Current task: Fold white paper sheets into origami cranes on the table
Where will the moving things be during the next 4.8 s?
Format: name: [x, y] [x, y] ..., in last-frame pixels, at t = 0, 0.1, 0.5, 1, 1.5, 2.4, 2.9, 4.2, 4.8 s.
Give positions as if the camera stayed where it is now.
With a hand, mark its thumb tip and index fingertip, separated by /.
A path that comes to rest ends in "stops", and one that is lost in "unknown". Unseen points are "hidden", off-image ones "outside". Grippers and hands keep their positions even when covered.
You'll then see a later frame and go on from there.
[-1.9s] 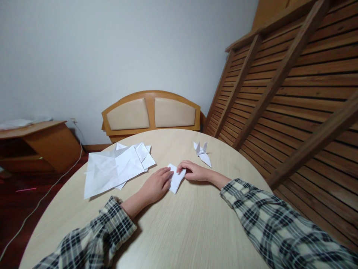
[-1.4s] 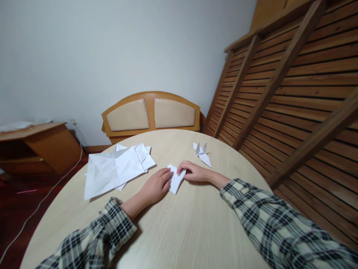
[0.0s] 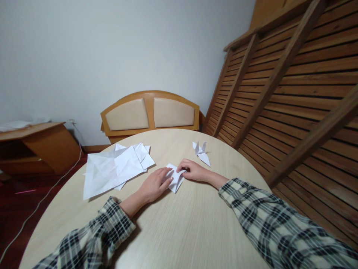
partly folded white origami paper: [176, 178] [176, 178] [175, 178] [172, 177] [173, 171] [176, 173] [178, 176] [177, 178] [173, 178]
left hand: [172, 179]/[172, 171] [175, 182]/[173, 170] [170, 180]/[171, 168] [163, 173]/[167, 169] [161, 164]/[165, 169] [165, 169]/[170, 166] [169, 175]/[172, 171] [171, 177]/[168, 177] [165, 175]/[161, 178]
right hand: [183, 174]/[177, 173] [181, 174]/[177, 173] [180, 169]/[180, 172] [179, 168]/[180, 172] [180, 165]/[184, 171] [181, 164]/[187, 170] [180, 166]/[187, 171] [180, 168]/[181, 171] [181, 163]/[179, 171]

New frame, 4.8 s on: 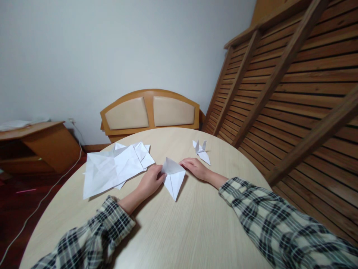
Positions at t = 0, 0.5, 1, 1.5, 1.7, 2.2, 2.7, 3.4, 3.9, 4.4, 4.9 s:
left hand: [165, 174]/[161, 177] [164, 173]/[163, 172] [163, 174]/[162, 175] [167, 175]/[165, 176] [168, 176]/[167, 175] [169, 178]/[170, 173] [167, 178]/[169, 164] [165, 177]/[171, 164] [168, 176]/[171, 173] [166, 175]/[172, 175] [171, 178]/[172, 175]
right hand: [181, 162]/[179, 170] [180, 170]/[177, 173] [180, 173]/[177, 175] [178, 175]/[179, 176] [177, 176]/[179, 176] [178, 178]/[179, 175] [177, 175]/[179, 175] stops

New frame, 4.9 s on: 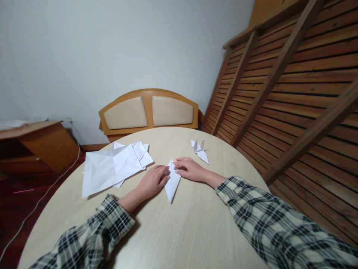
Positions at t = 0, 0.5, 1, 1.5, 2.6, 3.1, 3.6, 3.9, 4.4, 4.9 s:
partly folded white origami paper: [172, 180] [172, 180] [173, 179] [173, 169] [171, 166] stops
left hand: [169, 177]/[171, 173] [173, 184]/[171, 171] [174, 198]/[171, 172] [166, 181]/[174, 177] [167, 179]/[170, 170] [167, 178]/[170, 170] [166, 176]/[164, 173] [165, 176]/[160, 176] [167, 178]/[168, 166] [168, 178]/[170, 169]
right hand: [176, 172]/[174, 170] [177, 171]/[173, 169] [177, 170]/[174, 169] [182, 163]/[179, 163] [170, 180]/[168, 165] [170, 180]/[167, 167] [169, 180]/[168, 167] [170, 178]/[172, 164] [171, 177]/[171, 164] [172, 175]/[174, 163]

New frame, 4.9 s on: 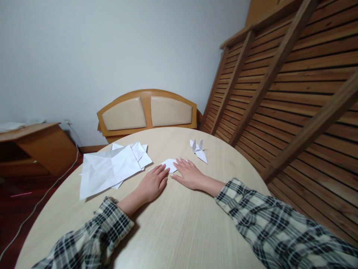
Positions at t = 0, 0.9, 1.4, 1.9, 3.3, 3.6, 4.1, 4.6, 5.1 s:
left hand: [166, 178]/[169, 170] [166, 177]/[168, 172] [166, 178]/[167, 173] [164, 174]/[164, 174] [159, 171]/[162, 170] [158, 172]/[164, 169] [158, 172]/[167, 171] stops
right hand: [171, 176]/[173, 163] [176, 174]/[171, 170] [177, 173]/[173, 173] [175, 171]/[173, 172] [175, 168]/[173, 170] [177, 168]/[173, 170] [179, 168]/[173, 172] [178, 168]/[171, 168] [178, 170]/[171, 173]

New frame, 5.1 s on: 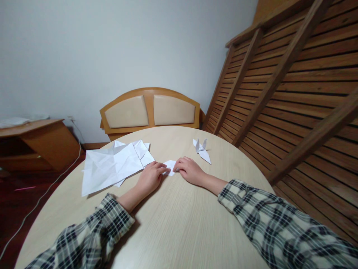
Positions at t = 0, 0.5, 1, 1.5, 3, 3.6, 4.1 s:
left hand: [162, 172]/[170, 171] [162, 172]/[170, 171] [162, 172]/[170, 171] [162, 172]/[170, 171] [168, 177]/[171, 176] [168, 177]/[168, 175] [173, 179]/[169, 173]

